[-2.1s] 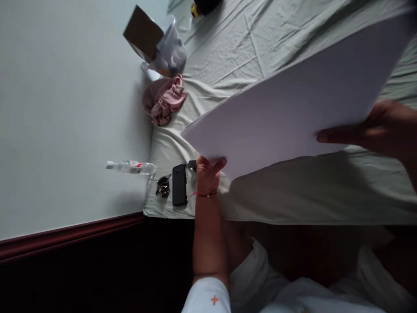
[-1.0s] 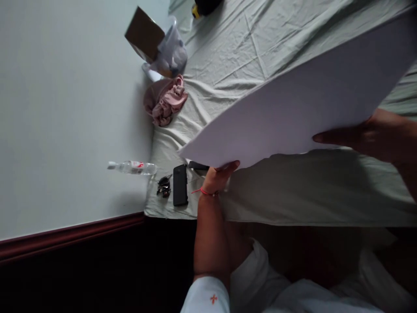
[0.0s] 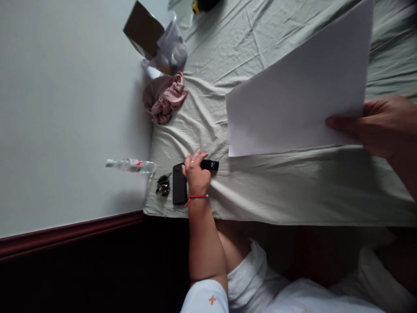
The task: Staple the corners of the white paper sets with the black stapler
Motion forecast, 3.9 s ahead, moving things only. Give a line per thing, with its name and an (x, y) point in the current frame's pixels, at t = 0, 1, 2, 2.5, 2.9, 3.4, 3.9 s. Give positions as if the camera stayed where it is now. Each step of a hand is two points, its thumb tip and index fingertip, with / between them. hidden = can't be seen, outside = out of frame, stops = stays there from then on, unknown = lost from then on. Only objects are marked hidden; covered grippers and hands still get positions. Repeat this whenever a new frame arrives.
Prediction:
stack of white paper sheets: (303, 97) (289, 110) (287, 116) (286, 116) (290, 108) (305, 90) (310, 86)
black stapler: (205, 165) (214, 162) (217, 163) (220, 163) (218, 158) (216, 161) (204, 149)
left hand: (201, 172)/(207, 155) (216, 168)/(224, 153) (207, 148)/(211, 141) (217, 150)/(217, 140) (213, 146)/(215, 142) (219, 150)/(222, 156) (206, 142)/(205, 142)
right hand: (321, 120)/(327, 122) (313, 132)/(317, 131) (313, 134)/(316, 134) (313, 134)/(316, 134) (318, 130)/(318, 130) (327, 118)/(331, 121) (326, 114)/(338, 119)

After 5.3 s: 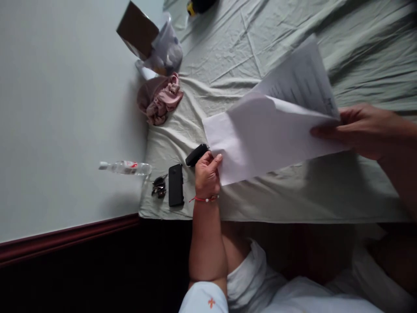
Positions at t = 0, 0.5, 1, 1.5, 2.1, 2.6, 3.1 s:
stack of white paper sheets: (277, 123) (282, 115) (295, 96) (295, 96) (294, 98) (273, 120) (278, 102)
left hand: (223, 150)/(221, 151) (235, 154)/(229, 154) (238, 151)/(231, 158) (234, 149)/(225, 165) (229, 148)/(225, 159) (219, 148)/(218, 147) unknown
right hand: (312, 134)/(314, 131) (323, 118)/(320, 117) (331, 108)/(330, 103) (331, 105)/(332, 100) (329, 101)/(332, 98) (316, 124)/(311, 119) (311, 128)/(319, 118)

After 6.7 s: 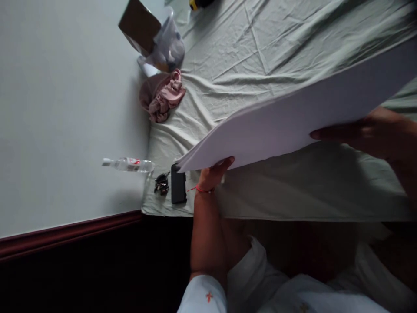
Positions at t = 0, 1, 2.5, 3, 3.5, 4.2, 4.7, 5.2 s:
stack of white paper sheets: (296, 117) (295, 89) (289, 94) (291, 95) (296, 79) (295, 99) stops
black stapler: hidden (199, 153) (199, 153) (199, 153) (199, 153) (199, 153) (203, 152) (215, 151)
left hand: (233, 160)/(226, 154) (232, 152)/(231, 155) (227, 151)/(225, 148) (229, 153)/(227, 154) (236, 151)/(235, 158) (226, 147)/(225, 150) (201, 146)/(198, 140) (220, 146)/(219, 145)
right hand: (311, 136)/(313, 120) (323, 115)/(330, 109) (318, 120)/(333, 120) (313, 120)/(324, 122) (331, 108)/(337, 101) (329, 117)/(330, 110) unknown

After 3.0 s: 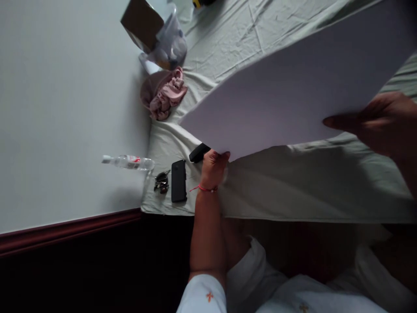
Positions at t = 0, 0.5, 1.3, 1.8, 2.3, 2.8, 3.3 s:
stack of white paper sheets: (295, 94) (301, 77) (299, 98) (299, 98) (299, 97) (294, 106) (293, 111)
black stapler: (199, 153) (199, 153) (199, 153) (205, 150) (217, 150) (218, 154) (218, 155)
left hand: (230, 152)/(229, 152) (237, 150)/(236, 157) (228, 146)/(226, 149) (202, 144)/(199, 139) (222, 145)/(220, 144) (226, 151)/(224, 144) (227, 152)/(224, 143)
right hand: (317, 120)/(328, 122) (335, 107)/(341, 101) (332, 117)/(334, 110) unknown

